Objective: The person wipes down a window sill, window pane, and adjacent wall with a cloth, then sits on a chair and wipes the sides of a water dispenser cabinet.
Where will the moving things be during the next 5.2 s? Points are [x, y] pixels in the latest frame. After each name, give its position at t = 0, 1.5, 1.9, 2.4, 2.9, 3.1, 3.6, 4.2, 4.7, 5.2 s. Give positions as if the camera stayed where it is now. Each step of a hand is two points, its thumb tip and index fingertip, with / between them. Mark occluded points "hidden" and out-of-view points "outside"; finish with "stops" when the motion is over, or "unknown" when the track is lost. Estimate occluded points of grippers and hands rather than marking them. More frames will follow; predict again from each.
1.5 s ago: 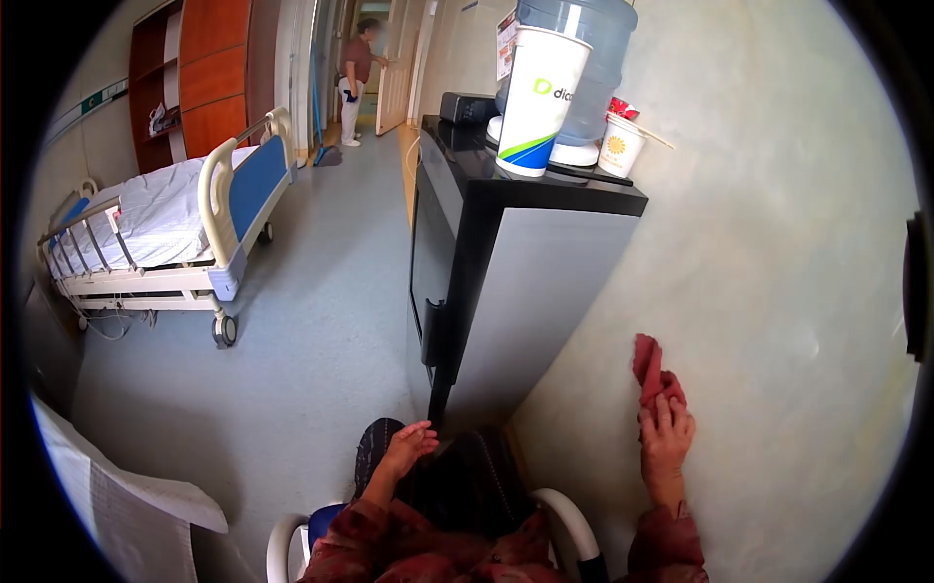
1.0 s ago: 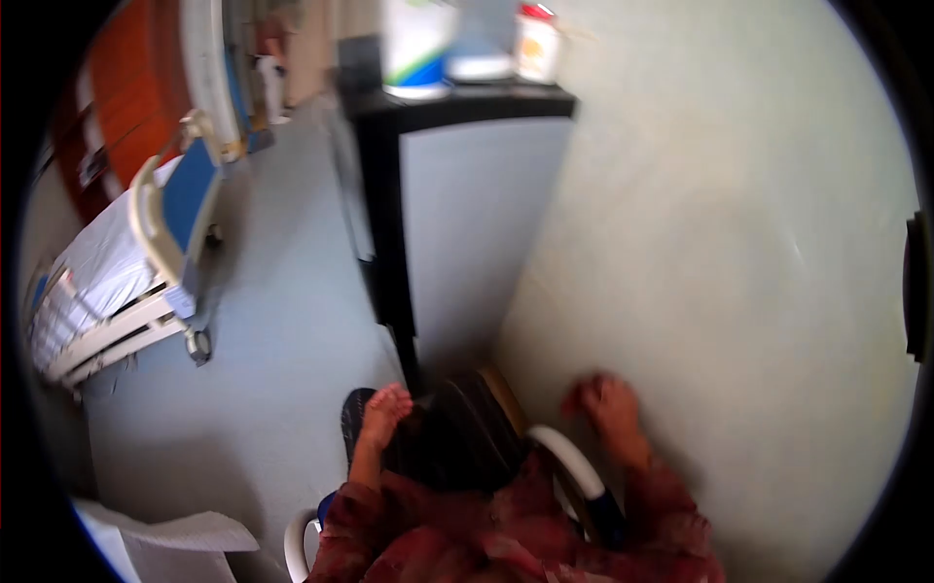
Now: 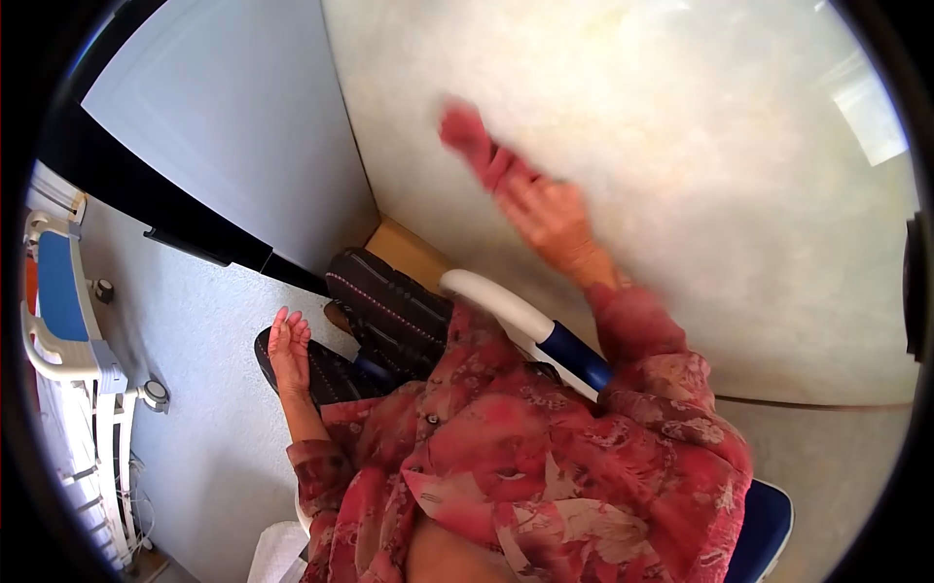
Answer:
red cleaning cloth: [486, 152] [450, 257] [449, 257] [444, 258] [443, 258] [444, 257] [443, 258] [443, 260] [446, 259] [143, 112]
left hand: [282, 322]/[286, 307] [286, 323]/[288, 309] [288, 324]/[290, 309] [289, 323]/[291, 308] [289, 322]/[291, 308] [290, 321]/[291, 307] [291, 322]/[291, 307] [289, 322]/[290, 308] [278, 322]/[275, 308] [281, 333]/[275, 327]
right hand: [526, 214]/[514, 198] [459, 261]/[453, 251] [461, 256]/[454, 248] [463, 258]/[451, 248] [462, 256]/[451, 248] [461, 257]/[452, 248] [455, 262]/[453, 249] [457, 260]/[451, 251] [452, 264]/[448, 249] [175, 120]/[134, 84]

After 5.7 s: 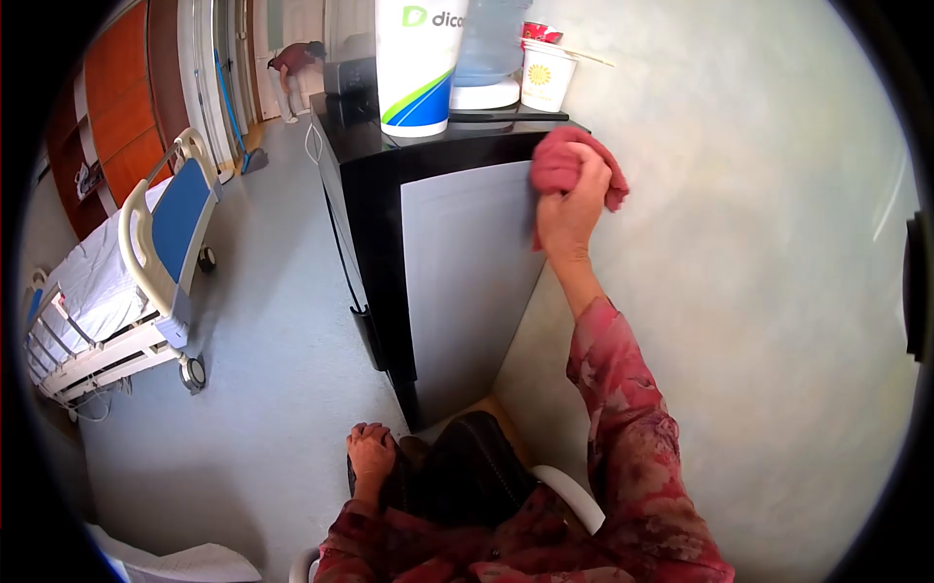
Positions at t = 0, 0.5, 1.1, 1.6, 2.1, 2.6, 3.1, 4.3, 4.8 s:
red cleaning cloth: [569, 165] [497, 156] [463, 164] [495, 166] [425, 350] [533, 212] [483, 330] [400, 396] [378, 354]
right hand: [543, 183]/[551, 144] [501, 128]/[495, 110] [466, 136]/[460, 125] [484, 163]/[497, 132] [423, 358]/[411, 343] [529, 223]/[530, 190] [488, 319]/[511, 306] [412, 388]/[407, 368] [391, 343]/[380, 320]

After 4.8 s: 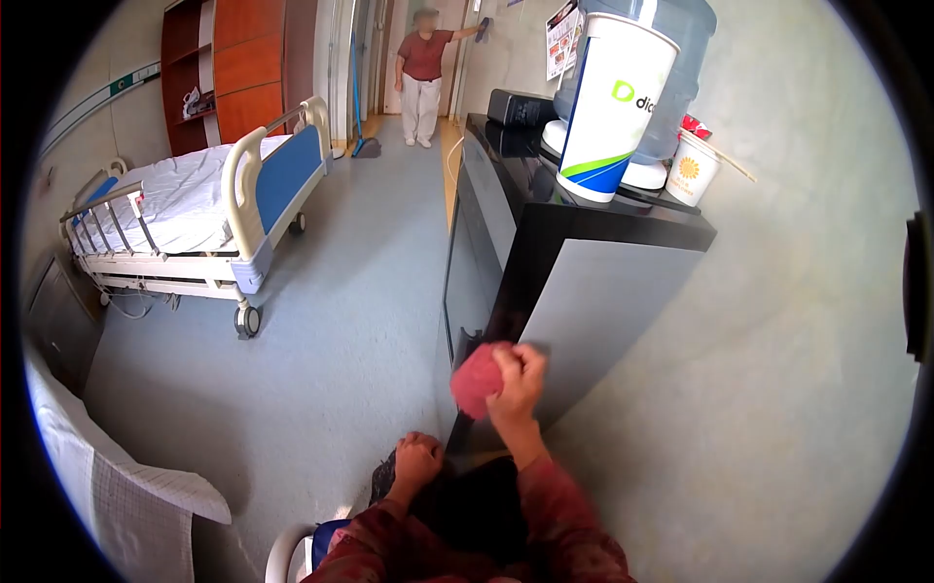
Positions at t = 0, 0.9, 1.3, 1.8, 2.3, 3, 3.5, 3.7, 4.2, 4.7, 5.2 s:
red cleaning cloth: [480, 379] [550, 364] [548, 363] [669, 294] [557, 399] [429, 428] [413, 345] [482, 281] [467, 166] [457, 305] [451, 417]
left hand: [438, 448]/[438, 448] [438, 448]/[438, 448] [439, 448]/[439, 448] [441, 447]/[440, 449] [442, 447]/[442, 446] [409, 430]/[411, 407] [382, 331]/[404, 306] [478, 270]/[471, 236] [460, 128]/[474, 138] [444, 279]/[466, 283] [446, 387]/[457, 394]
right hand: [494, 372]/[496, 349] [519, 382]/[520, 358] [521, 373]/[519, 350] [645, 297]/[678, 272] [548, 393]/[574, 386] [430, 438]/[434, 403] [507, 496]/[514, 472] [506, 489]/[514, 467] [508, 481]/[517, 459] [505, 479]/[513, 459] [514, 484]/[524, 464]

